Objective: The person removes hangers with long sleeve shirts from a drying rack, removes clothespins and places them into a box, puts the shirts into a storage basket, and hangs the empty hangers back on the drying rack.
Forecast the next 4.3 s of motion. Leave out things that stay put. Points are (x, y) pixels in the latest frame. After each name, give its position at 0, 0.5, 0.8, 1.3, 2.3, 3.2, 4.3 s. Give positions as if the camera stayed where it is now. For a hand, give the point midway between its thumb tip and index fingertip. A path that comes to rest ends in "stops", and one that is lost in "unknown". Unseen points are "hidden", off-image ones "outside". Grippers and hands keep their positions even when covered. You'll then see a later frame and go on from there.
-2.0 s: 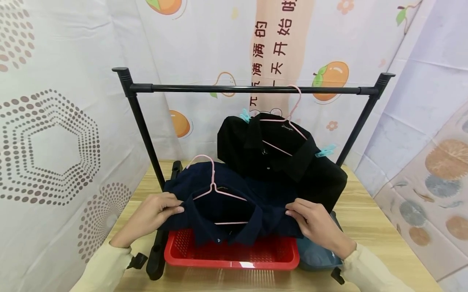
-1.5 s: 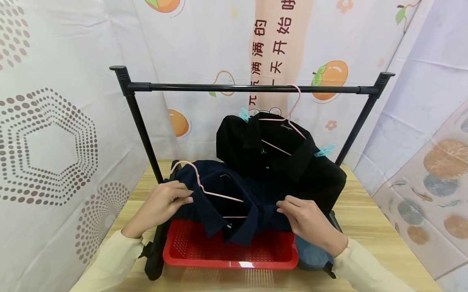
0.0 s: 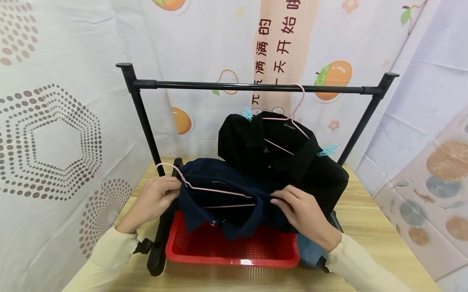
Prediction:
left hand: (173, 195) (174, 194) (176, 193) (175, 196) (179, 195) (177, 191) (182, 190)
right hand: (272, 201) (279, 195) (276, 203) (274, 193) (281, 196) (279, 196) (279, 208)

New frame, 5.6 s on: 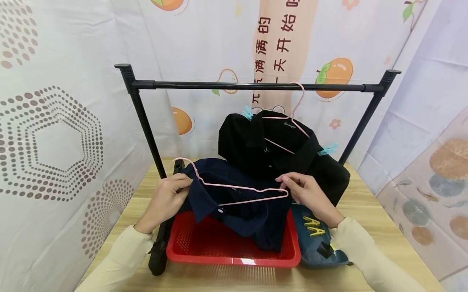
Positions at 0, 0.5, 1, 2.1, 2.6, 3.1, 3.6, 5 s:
pink wire hanger: (212, 189) (216, 191) (220, 193) (241, 183) (254, 179) (266, 178) (281, 174) (283, 167)
left hand: (189, 189) (193, 187) (199, 190) (200, 198) (198, 198) (196, 198) (190, 203) (160, 226)
right hand: (279, 184) (268, 200) (273, 205) (304, 197) (318, 196) (328, 195) (345, 198) (342, 199)

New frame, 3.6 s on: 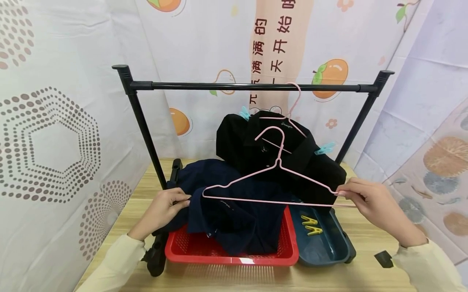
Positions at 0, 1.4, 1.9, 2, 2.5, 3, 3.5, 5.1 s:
pink wire hanger: (278, 174) (280, 167) (280, 166) (280, 167) (287, 158) (313, 141) (352, 126) hidden
left hand: (188, 204) (158, 227) (167, 231) stops
right hand: (341, 196) (339, 197) (339, 197) (337, 197) (344, 190) (368, 179) (399, 173) unknown

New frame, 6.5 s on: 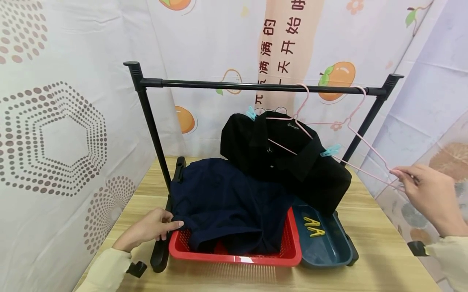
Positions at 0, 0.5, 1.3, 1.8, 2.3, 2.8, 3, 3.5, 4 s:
left hand: (173, 230) (172, 229) (172, 228) (170, 226) (177, 212) (202, 227) (204, 238) (197, 207) (187, 181)
right hand: (400, 173) (400, 172) (314, 207) (289, 205) (284, 199) (267, 196) (257, 210) (264, 202) (264, 183)

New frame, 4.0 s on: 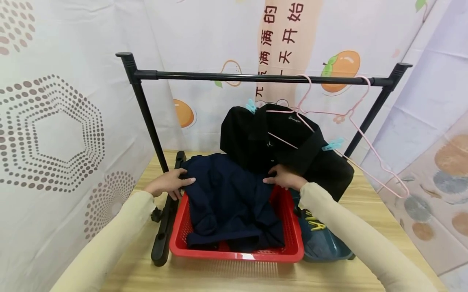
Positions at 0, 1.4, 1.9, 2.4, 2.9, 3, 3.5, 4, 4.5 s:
left hand: (186, 176) (204, 203) (196, 185) (195, 175) (191, 173) (190, 171) (195, 162) (195, 202) (196, 225)
right hand: (265, 178) (263, 206) (267, 193) (254, 182) (261, 178) (260, 176) (258, 164) (268, 195) (273, 233)

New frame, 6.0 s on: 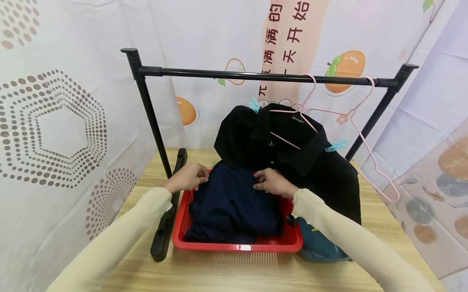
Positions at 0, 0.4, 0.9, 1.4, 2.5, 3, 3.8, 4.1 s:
navy blue collared shirt: (234, 205) (235, 213) stops
left hand: (205, 181) (199, 210) (194, 225) (199, 225) (176, 213) (177, 218) (176, 223) (176, 223)
right hand: (253, 182) (261, 202) (274, 224) (276, 224) (298, 199) (306, 194) (323, 178) (337, 170)

